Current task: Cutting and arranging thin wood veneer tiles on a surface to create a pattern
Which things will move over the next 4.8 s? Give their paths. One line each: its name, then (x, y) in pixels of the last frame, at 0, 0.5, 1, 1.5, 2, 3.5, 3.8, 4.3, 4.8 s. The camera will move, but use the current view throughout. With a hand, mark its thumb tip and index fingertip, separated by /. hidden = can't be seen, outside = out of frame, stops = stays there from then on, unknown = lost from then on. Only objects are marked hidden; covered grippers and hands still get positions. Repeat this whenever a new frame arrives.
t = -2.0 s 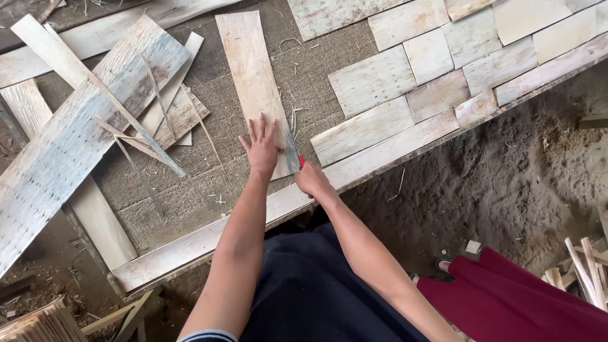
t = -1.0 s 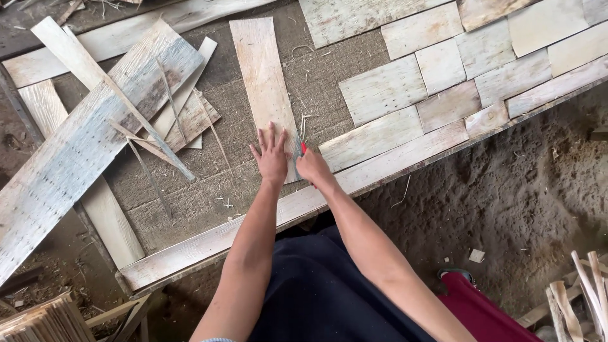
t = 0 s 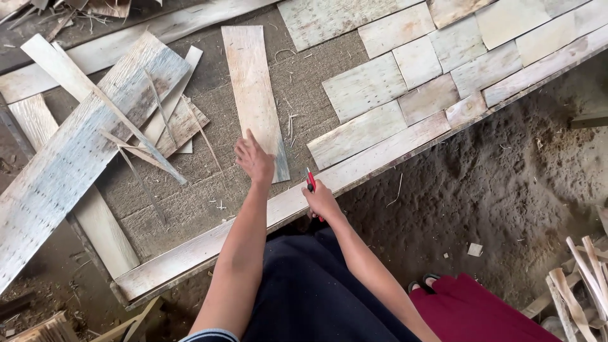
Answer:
pale rectangular veneer strip: (254, 100) (254, 106) (258, 114) (254, 46) (272, 112) (366, 80) (438, 79) (466, 85) (468, 62)
red utility knife: (312, 183) (293, 164) (307, 161) (316, 132) (306, 151) (390, 160) (442, 167) (455, 157) (454, 150)
left hand: (272, 156)/(248, 131) (267, 162)/(244, 150) (235, 142)/(237, 116) (243, 49)/(232, 45) (265, 130)/(250, 107) (332, 114)/(332, 105) (388, 107)/(390, 101) (437, 120)/(437, 98) (428, 118)/(430, 95)
right hand: (300, 191)/(307, 196) (283, 180)/(292, 178) (294, 167)/(300, 163) (291, 141)/(303, 136) (290, 158)/(296, 153) (375, 162)/(376, 163) (422, 166)/(425, 164) (435, 158)/(442, 158) (433, 151)/(440, 151)

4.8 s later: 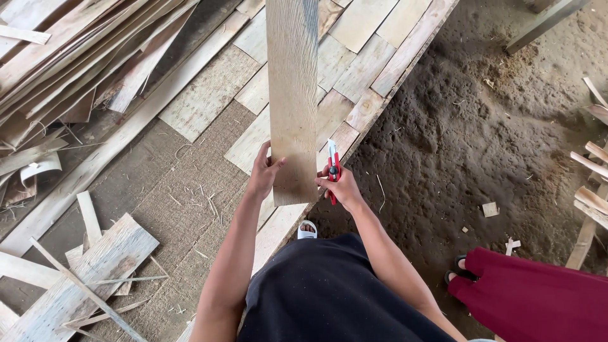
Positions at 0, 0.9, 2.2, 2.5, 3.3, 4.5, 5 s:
pale rectangular veneer strip: (293, 100) (290, 111) (259, 104) (330, 190) (277, 198) (279, 211) (280, 216)
red utility knife: (333, 169) (334, 177) (334, 176) (331, 156) (308, 160) (316, 146) (326, 136)
left hand: (287, 159)/(279, 140) (283, 165)/(278, 146) (269, 165)/(259, 162) (272, 167)/(265, 172) (272, 156)/(273, 148) (272, 168)/(272, 161) (281, 173)/(284, 167)
right hand: (314, 180)/(324, 175) (314, 185)/(323, 180) (325, 166)/(316, 177) (333, 166)/(317, 174) (308, 162)/(306, 177) (307, 149)/(320, 161) (316, 137)/(331, 150)

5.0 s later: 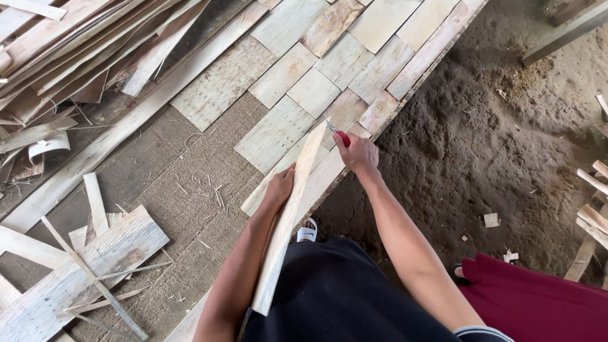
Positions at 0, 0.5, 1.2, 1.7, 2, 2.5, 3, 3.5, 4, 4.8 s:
pale rectangular veneer strip: (289, 214) (284, 213) (286, 217) (284, 214) (287, 214) (284, 207) (288, 203) (290, 209) (256, 154) (252, 195)
red utility knife: (341, 137) (340, 139) (343, 130) (329, 142) (334, 138) (346, 128) (329, 135) (339, 120) (337, 139) (288, 190)
left hand: (292, 170)/(295, 164) (285, 169)/(288, 162) (290, 171)/(294, 166) (287, 168)/(290, 161) (288, 169)/(291, 162) (276, 160)/(272, 159) (283, 160)/(281, 152) (292, 164)/(295, 155) (238, 131)/(234, 129) (186, 211)/(173, 199)
right hand: (331, 137)/(345, 151) (333, 138)/(342, 154) (335, 130)/(347, 144) (320, 145)/(334, 156) (325, 138)/(339, 151) (343, 127)/(345, 147) (324, 136)/(333, 149) (332, 118)/(343, 131) (319, 135)/(321, 148) (276, 201)/(276, 196)

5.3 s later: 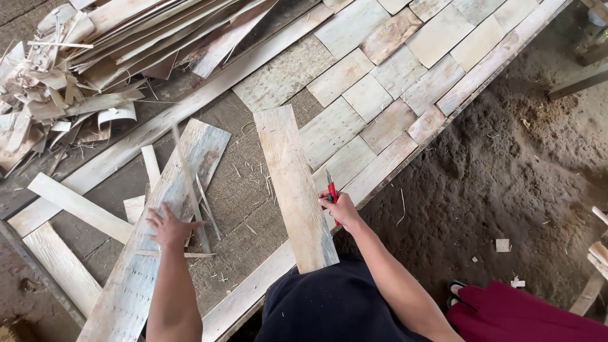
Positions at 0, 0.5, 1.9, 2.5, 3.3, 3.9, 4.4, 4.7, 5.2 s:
pale rectangular veneer strip: (295, 190) (280, 187) (237, 193) (238, 191) stops
red utility knife: (333, 193) (318, 191) (265, 167) (217, 127) (219, 126) (225, 128) (225, 130) (228, 132) (228, 139)
large blue-grey veneer sheet: (149, 245) (148, 243) (150, 275) stops
left hand: (204, 223)/(164, 202) (191, 236)/(154, 207) (230, 173)/(218, 147) (234, 171)/(221, 146) stops
right hand: (321, 203)/(320, 198) (306, 200)/(305, 196) (259, 175)/(267, 174) (215, 139)/(226, 138) (218, 135)/(227, 135) (225, 138)/(232, 140) (226, 143)/(233, 144) (229, 146)/(235, 147) (222, 154)/(233, 155)

